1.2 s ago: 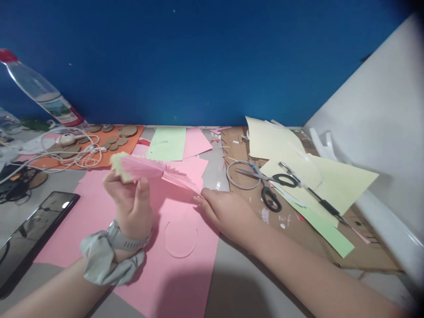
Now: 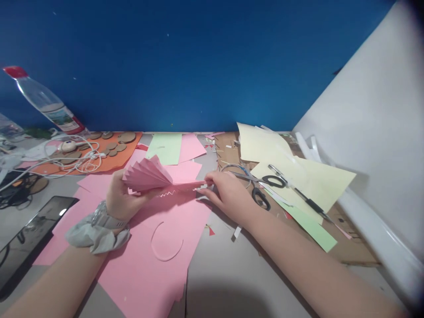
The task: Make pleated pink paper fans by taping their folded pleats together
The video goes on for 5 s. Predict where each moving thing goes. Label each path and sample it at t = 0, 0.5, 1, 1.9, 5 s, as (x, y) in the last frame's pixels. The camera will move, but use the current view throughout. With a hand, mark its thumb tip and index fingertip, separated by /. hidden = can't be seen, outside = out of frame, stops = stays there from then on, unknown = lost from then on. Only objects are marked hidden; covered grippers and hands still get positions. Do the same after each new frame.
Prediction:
pleated pink paper fan: (162, 180) (163, 183) (164, 185) (166, 180) (171, 192)
left hand: (160, 190)/(151, 187) (164, 191)/(159, 185) (162, 189)/(164, 183) (157, 184)/(138, 174) (169, 192)/(168, 189)
right hand: (201, 189)/(205, 186) (202, 189)/(201, 189) (202, 191)/(203, 193) (198, 191)/(203, 192) (198, 191)/(193, 197)

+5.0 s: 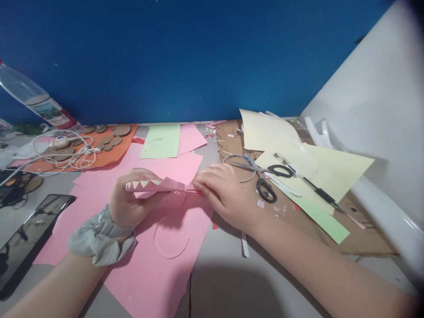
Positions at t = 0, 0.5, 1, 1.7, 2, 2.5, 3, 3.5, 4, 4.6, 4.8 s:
pleated pink paper fan: (169, 186) (169, 189) (169, 187) (170, 171) (168, 167) (175, 173) (195, 158) (226, 152) (239, 157) (226, 157) (226, 155)
right hand: (198, 185)/(193, 192) (189, 196)/(198, 200) (194, 188)/(193, 196) (195, 181)/(193, 185) (195, 180)/(186, 176) (195, 179)/(201, 195) (195, 181)/(201, 190) (214, 163)/(215, 177) (207, 181)/(195, 170) (203, 179)/(194, 177) (204, 179)/(194, 177)

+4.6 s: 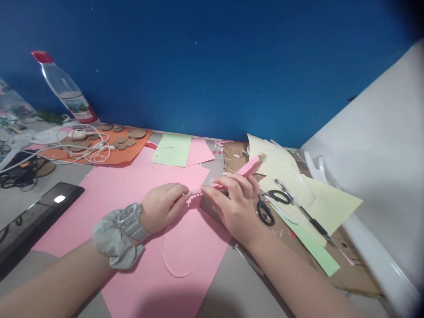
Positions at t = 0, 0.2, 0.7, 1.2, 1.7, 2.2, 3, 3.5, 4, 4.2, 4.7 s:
pleated pink paper fan: (235, 175) (235, 173) (238, 179) (242, 182) (239, 182) (249, 180) (200, 258) (197, 252) (200, 247) (198, 250) (197, 251)
left hand: (186, 196)/(187, 198) (187, 195)/(188, 198) (188, 197)/(190, 194) (187, 199)/(191, 198) (188, 200)/(191, 198) (182, 189)/(181, 197) (188, 187)/(182, 200) (192, 192)/(188, 200) (190, 190)/(190, 198) (192, 193)/(192, 199) (187, 184)/(183, 196)
right hand: (211, 192)/(204, 189) (212, 192)/(204, 189) (210, 195)/(207, 190) (211, 196)/(206, 194) (209, 198)/(204, 194) (213, 193)/(208, 187) (192, 222)/(202, 230) (186, 219)/(196, 222) (193, 213)/(197, 219) stops

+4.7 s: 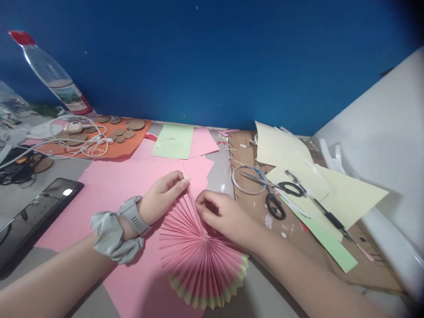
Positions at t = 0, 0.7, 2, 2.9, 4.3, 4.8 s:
pleated pink paper fan: (203, 249) (203, 257) (206, 259) (202, 256) (201, 261) (198, 264)
left hand: (190, 178)/(186, 190) (189, 176)/(188, 186) (189, 183)/(188, 183) (186, 180)/(183, 181) (187, 180)/(188, 182) (191, 179)/(193, 183)
right hand: (200, 207)/(201, 213) (204, 214)/(206, 219) (203, 208)/(208, 216) (205, 200)/(207, 209) (334, 167)/(318, 154) (252, 191)/(256, 195)

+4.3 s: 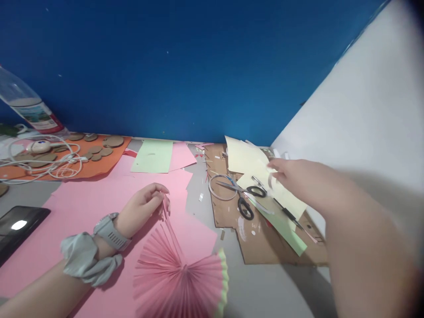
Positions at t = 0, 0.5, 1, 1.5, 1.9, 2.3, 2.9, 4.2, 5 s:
pleated pink paper fan: (182, 272) (178, 275) (180, 280) stops
thin white tape roll: (223, 187) (220, 187) (216, 176) (196, 180) (186, 193) (180, 193) (183, 199) (192, 213) (170, 200)
left hand: (166, 194)/(168, 195) (170, 193)/(173, 197) (173, 198)/(177, 191) (168, 195)/(175, 193) (178, 214)/(182, 202) (178, 210)/(180, 211) (180, 218)/(182, 220) (184, 234)/(186, 228) (176, 215)/(184, 207)
right hand: (279, 173)/(270, 163) (225, 198)/(228, 201) (224, 171)/(228, 178) (213, 170)/(211, 175) (197, 182)/(193, 188) (188, 198)/(190, 198) (182, 216)/(190, 227) (197, 198)/(196, 198) (193, 206)/(182, 195)

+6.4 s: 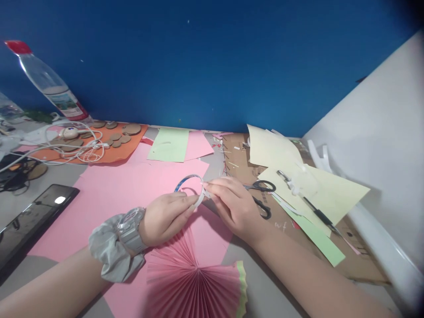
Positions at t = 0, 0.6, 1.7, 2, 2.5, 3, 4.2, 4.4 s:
thin white tape roll: (189, 192) (188, 185) (197, 198) (188, 185) (189, 185) (189, 186) (164, 161) (164, 162)
left hand: (192, 208)/(204, 204) (193, 205)/(206, 195) (189, 206)/(193, 205) (191, 204)/(190, 210) (195, 205)/(192, 208) (195, 206)/(193, 209) (171, 177)/(175, 172) (172, 176)/(176, 173)
right hand: (214, 197)/(202, 189) (218, 186)/(206, 179) (208, 201)/(198, 196) (210, 199)/(203, 183) (205, 198)/(206, 192) (206, 195)/(207, 197) (235, 180)/(238, 186) (268, 186)/(266, 188)

